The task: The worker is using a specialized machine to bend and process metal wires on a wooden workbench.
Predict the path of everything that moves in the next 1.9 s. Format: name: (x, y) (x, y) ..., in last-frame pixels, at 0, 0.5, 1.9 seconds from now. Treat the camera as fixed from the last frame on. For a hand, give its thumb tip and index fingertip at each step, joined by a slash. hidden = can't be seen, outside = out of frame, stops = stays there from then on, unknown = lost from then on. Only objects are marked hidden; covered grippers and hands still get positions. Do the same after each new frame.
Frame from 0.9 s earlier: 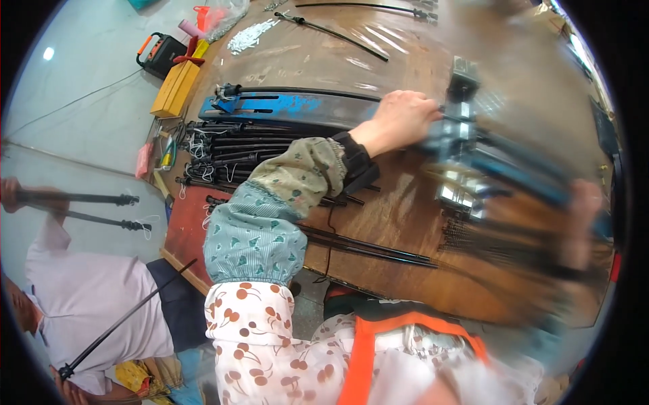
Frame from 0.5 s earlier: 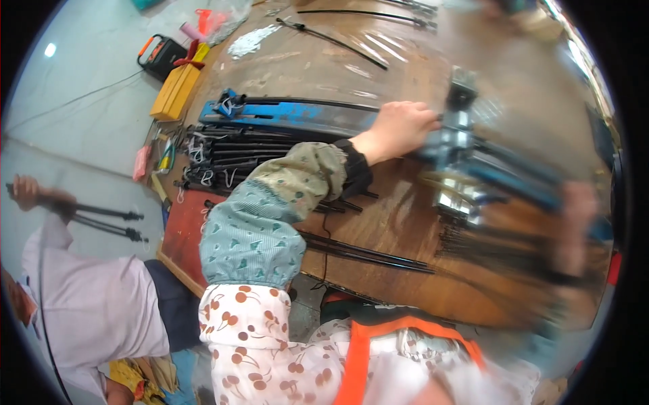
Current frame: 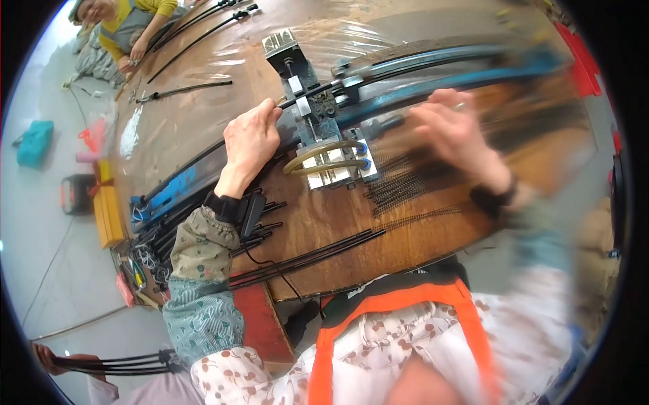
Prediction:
long black rod with end fitting: (211, 150) (203, 134) (114, 132)
left hand: (276, 111)/(268, 117) (267, 95)/(263, 93) (112, 169)/(103, 152)
right hand: (426, 124)/(418, 109) (410, 150)/(406, 142) (295, 76)/(291, 71)

